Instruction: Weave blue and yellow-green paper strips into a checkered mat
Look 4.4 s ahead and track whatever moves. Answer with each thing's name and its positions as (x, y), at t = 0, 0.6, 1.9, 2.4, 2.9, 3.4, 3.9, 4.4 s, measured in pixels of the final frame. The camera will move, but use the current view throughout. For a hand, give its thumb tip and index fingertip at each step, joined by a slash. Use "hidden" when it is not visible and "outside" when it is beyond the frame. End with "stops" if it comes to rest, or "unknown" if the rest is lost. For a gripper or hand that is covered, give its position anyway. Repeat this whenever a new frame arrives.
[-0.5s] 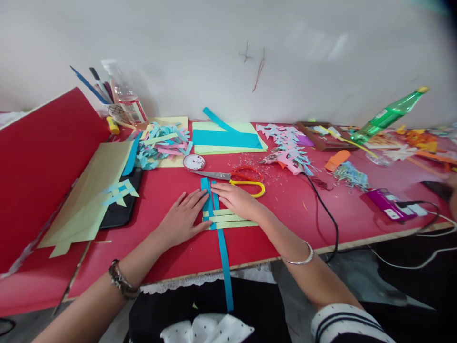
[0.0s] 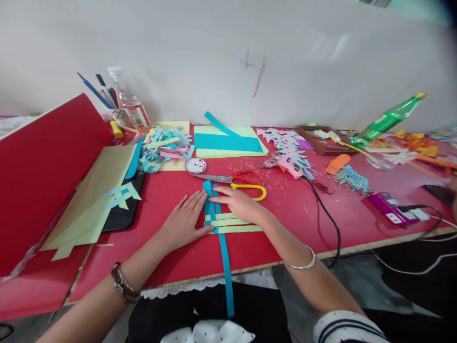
left hand: (214, 227)/(208, 195) (214, 228)/(215, 211) (216, 230)/(211, 221) (218, 224)/(217, 218) (213, 214)/(218, 207) (215, 217)/(218, 211) (220, 222)/(217, 214) (220, 223)/(220, 223)
right hand: (229, 200)/(210, 200) (226, 201)/(210, 199) (213, 208)/(213, 211) (226, 207)/(221, 204) (241, 227)/(237, 218) (240, 232)/(239, 230) (240, 232)/(236, 228) (241, 234)/(235, 226)

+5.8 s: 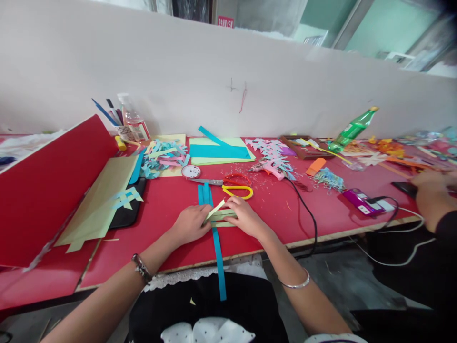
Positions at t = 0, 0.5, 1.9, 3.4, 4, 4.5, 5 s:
left hand: (209, 221)/(210, 218) (207, 220)/(211, 211) (209, 209)/(208, 214) (208, 209)/(208, 214) (214, 225)/(212, 220) (209, 222)/(215, 217) (208, 227)/(207, 219)
right hand: (225, 218)/(222, 209) (224, 210)/(220, 211) (227, 263)/(216, 237) (218, 222)/(217, 221) (218, 226)/(214, 221) (230, 221)/(224, 213) (217, 227)/(217, 219)

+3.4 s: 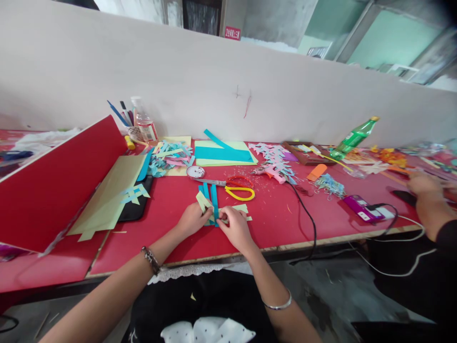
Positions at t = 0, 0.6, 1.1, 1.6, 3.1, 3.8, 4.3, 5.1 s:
left hand: (211, 207)/(211, 212) (216, 223)/(215, 218) (212, 220)/(218, 215) (210, 224)/(210, 217) (210, 222)/(212, 220) (209, 220)/(211, 217) (206, 202)/(207, 195) (192, 185)/(195, 179)
right hand: (220, 220)/(220, 219) (220, 223)/(217, 219) (233, 219)/(227, 210) (220, 224)/(220, 217) (216, 222)/(217, 218) (216, 220)/(214, 218) (220, 186)/(219, 180) (224, 185)/(224, 183)

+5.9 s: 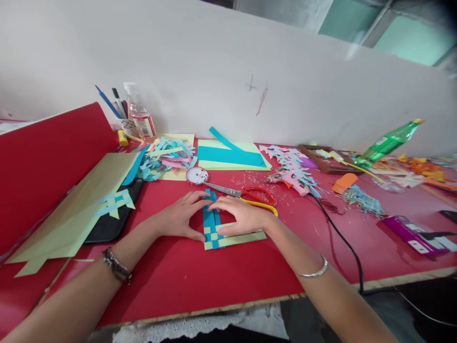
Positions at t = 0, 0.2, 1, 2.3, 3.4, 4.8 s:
left hand: (205, 241)/(215, 206) (204, 242)/(216, 208) (202, 226)/(211, 215) (202, 228)/(214, 211) (202, 229)/(214, 210) (200, 263)/(208, 219)
right hand: (220, 233)/(210, 214) (226, 247)/(213, 216) (216, 252)/(209, 229) (205, 257)/(198, 245) (208, 254)/(205, 235) (210, 261)/(209, 246)

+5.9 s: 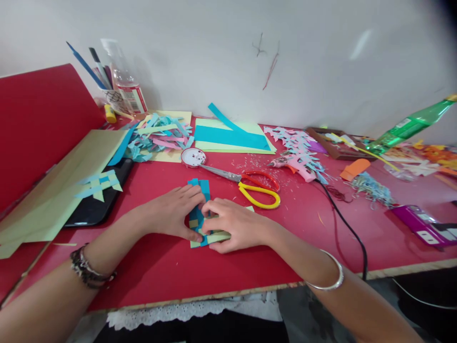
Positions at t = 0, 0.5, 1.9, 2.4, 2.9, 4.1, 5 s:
left hand: (202, 242)/(202, 211) (202, 241)/(201, 210) (198, 244)/(195, 228) (188, 245)/(190, 222) (196, 255)/(200, 232) (178, 244)/(198, 224) (180, 243)/(198, 227)
right hand: (211, 247)/(206, 237) (211, 249)/(205, 221) (209, 250)/(203, 228) (217, 254)/(206, 214) (209, 251)/(204, 223) (197, 235)/(200, 222) (203, 253)/(203, 237)

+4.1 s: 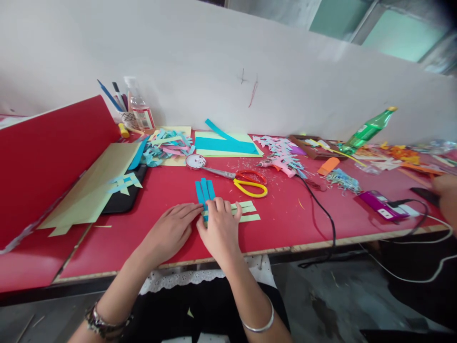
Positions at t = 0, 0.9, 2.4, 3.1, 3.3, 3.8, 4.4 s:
left hand: (189, 223)/(203, 210) (190, 223)/(204, 212) (193, 224)/(206, 214) (194, 227)/(207, 221) (195, 226)/(206, 220) (195, 229)/(212, 220) (196, 229)/(212, 220)
right hand: (204, 216)/(205, 207) (209, 228)/(208, 218) (208, 221)/(208, 210) (209, 219)/(207, 210) (212, 222)/(210, 206) (221, 220)/(216, 211) (220, 219)/(216, 208)

